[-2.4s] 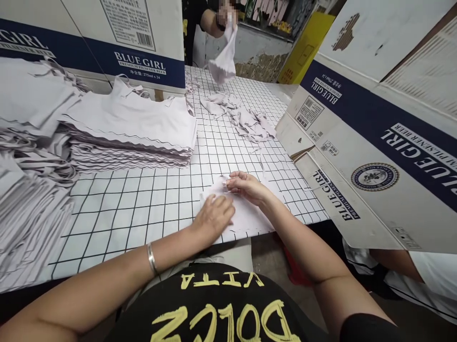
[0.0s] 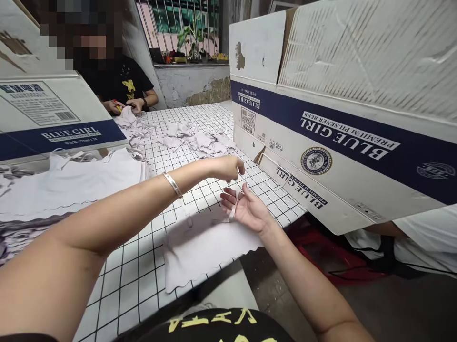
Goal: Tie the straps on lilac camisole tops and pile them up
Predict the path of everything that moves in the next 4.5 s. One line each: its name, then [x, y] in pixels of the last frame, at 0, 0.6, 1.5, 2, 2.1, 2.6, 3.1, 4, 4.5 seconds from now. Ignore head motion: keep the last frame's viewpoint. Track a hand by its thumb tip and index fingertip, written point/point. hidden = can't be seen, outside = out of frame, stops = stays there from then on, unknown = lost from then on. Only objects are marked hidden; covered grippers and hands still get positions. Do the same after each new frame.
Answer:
lilac camisole top: [208, 243] [206, 249] [209, 254] [211, 240] [213, 240] [210, 239] [212, 239] [209, 240] [208, 242]
left hand: [231, 183]/[243, 181] [240, 192]/[243, 194] [252, 224]/[261, 221] [233, 191]/[229, 191] [230, 206]/[223, 206] [225, 218]/[225, 219] [225, 219]/[224, 219] stops
right hand: [240, 184]/[226, 190] [245, 213]/[240, 219] [259, 221]/[251, 221] [244, 191]/[244, 192] [242, 186]/[242, 187] [235, 188]/[236, 190] [235, 198]/[236, 194] [227, 214]/[228, 208] [224, 215]/[228, 212]

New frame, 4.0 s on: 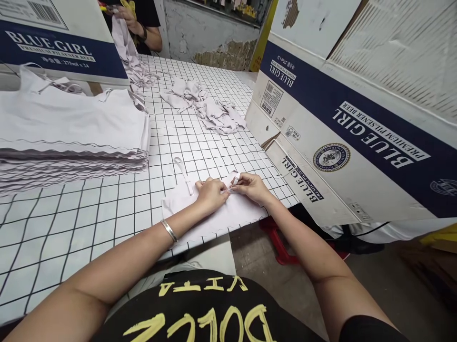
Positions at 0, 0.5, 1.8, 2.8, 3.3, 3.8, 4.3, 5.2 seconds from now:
lilac camisole top: [214, 210] [213, 211] [218, 208] [139, 92] [61, 113] [88, 120] [55, 118] [55, 118]
lilac camisole top: hidden hidden hidden hidden hidden hidden [215, 129] [244, 168]
left hand: [231, 192]/[227, 196] [230, 192]/[226, 197] [193, 202]/[186, 199] outside outside [54, 109]/[19, 82] [157, 166]/[166, 144] [235, 126]/[233, 127]
right hand: [232, 190]/[233, 184] [229, 190]/[233, 188] [248, 180]/[258, 181] [230, 78]/[233, 74] [126, 121]/[132, 123] [145, 121]/[147, 109] [222, 151]/[222, 157] [235, 144]/[239, 132]

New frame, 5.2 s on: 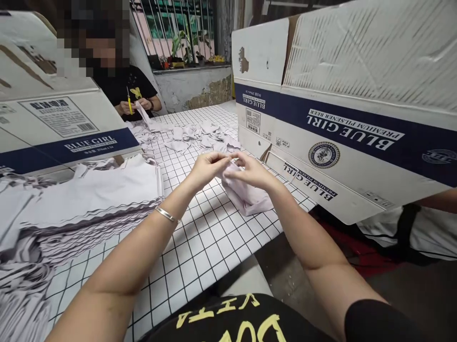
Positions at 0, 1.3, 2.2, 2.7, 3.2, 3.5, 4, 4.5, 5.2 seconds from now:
lilac camisole top: [244, 190] [224, 219] [227, 216] [211, 133] [244, 150] [247, 150] [218, 150] [226, 222] [218, 235]
left hand: [226, 159]/[225, 159] [194, 211]/[196, 216] [192, 210]/[196, 211] [180, 118]/[180, 119] [245, 169]/[241, 170] [222, 168]/[218, 163] [182, 166]/[178, 160] [175, 257]/[187, 249] [176, 274]/[174, 285]
right hand: [229, 174]/[232, 161] [245, 191]/[246, 189] [260, 186]/[264, 185] [239, 117]/[253, 113] [228, 97]/[236, 87] [264, 89]/[275, 82] [260, 143]/[264, 144] [275, 217]/[275, 214] [272, 239]/[266, 234]

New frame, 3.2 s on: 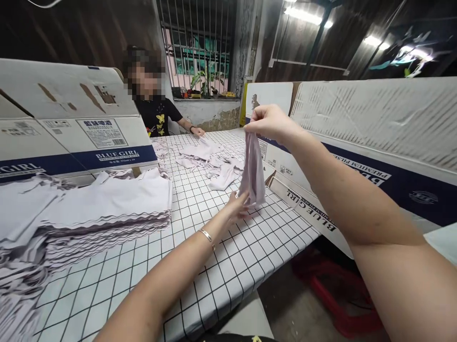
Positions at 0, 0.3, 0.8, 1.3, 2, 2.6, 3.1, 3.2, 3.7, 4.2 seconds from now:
lilac camisole top: [252, 173] [254, 173] [228, 171] [230, 241] [221, 255] [214, 268] [207, 267] [209, 267] [200, 278] [206, 277]
left hand: [251, 190]/[246, 191] [230, 187]/[226, 182] [194, 181]/[192, 176] [176, 273]/[189, 267] [175, 293]/[171, 306] [204, 325]/[208, 278] [202, 328]/[206, 278] [202, 329]/[207, 279] [179, 247]/[189, 246] [179, 235]/[191, 230]
right hand: [243, 130]/[250, 124] [272, 126]/[281, 122] [266, 169]/[270, 170] [278, 242]/[278, 239] [275, 265]/[269, 259] [192, 230]/[202, 232] [184, 203]/[186, 199] [187, 191]/[187, 187] [187, 283]/[176, 264] [193, 242]/[192, 247]

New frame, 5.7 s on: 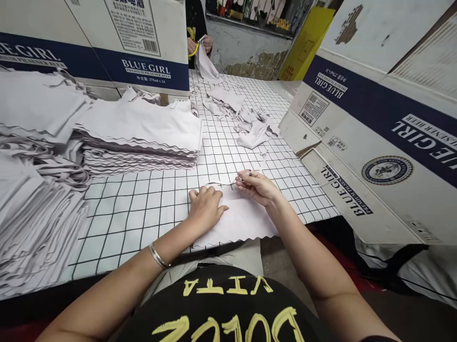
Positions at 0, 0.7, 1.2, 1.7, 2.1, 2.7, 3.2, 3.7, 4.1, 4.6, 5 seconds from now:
lilac camisole top: [236, 217] [234, 220] [233, 220] [232, 221] [233, 221] [237, 213] [237, 209] [230, 216] [232, 215] [244, 216] [258, 222]
left hand: [226, 205]/[222, 201] [229, 203]/[227, 207] [228, 204]/[226, 208] [226, 204]/[224, 210] [226, 205]/[223, 210] [218, 259]/[228, 233] [215, 250]/[221, 224] [270, 175]/[263, 173] [268, 142]/[270, 139] [285, 145]/[289, 124] [287, 160]/[312, 140]
right hand: [240, 174]/[242, 174] [234, 199]/[237, 195] [233, 201]/[233, 200] [234, 202]/[233, 202] [232, 202]/[229, 201] [212, 162]/[211, 165] [222, 163]/[230, 168] [248, 213]/[247, 204] [249, 214]/[248, 206] [266, 202]/[263, 197] [298, 176]/[291, 177]

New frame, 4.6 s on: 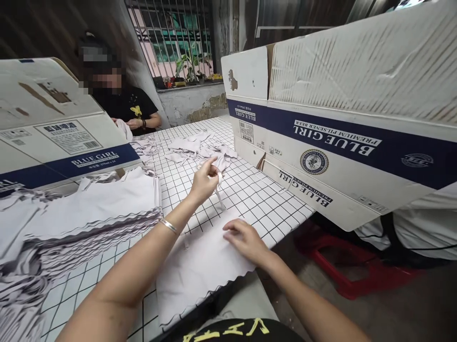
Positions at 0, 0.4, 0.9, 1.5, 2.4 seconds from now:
lilac camisole top: [204, 261] [204, 273] [198, 266] [201, 257] [201, 260]
left hand: [222, 176]/[218, 158] [220, 191]/[228, 170] [214, 202]/[219, 190] [225, 239]/[221, 238] [227, 238]/[223, 241]
right hand: [226, 235]/[223, 230] [227, 205]/[227, 205] [220, 214]/[224, 215] [226, 223]/[231, 215] [226, 234]/[226, 229]

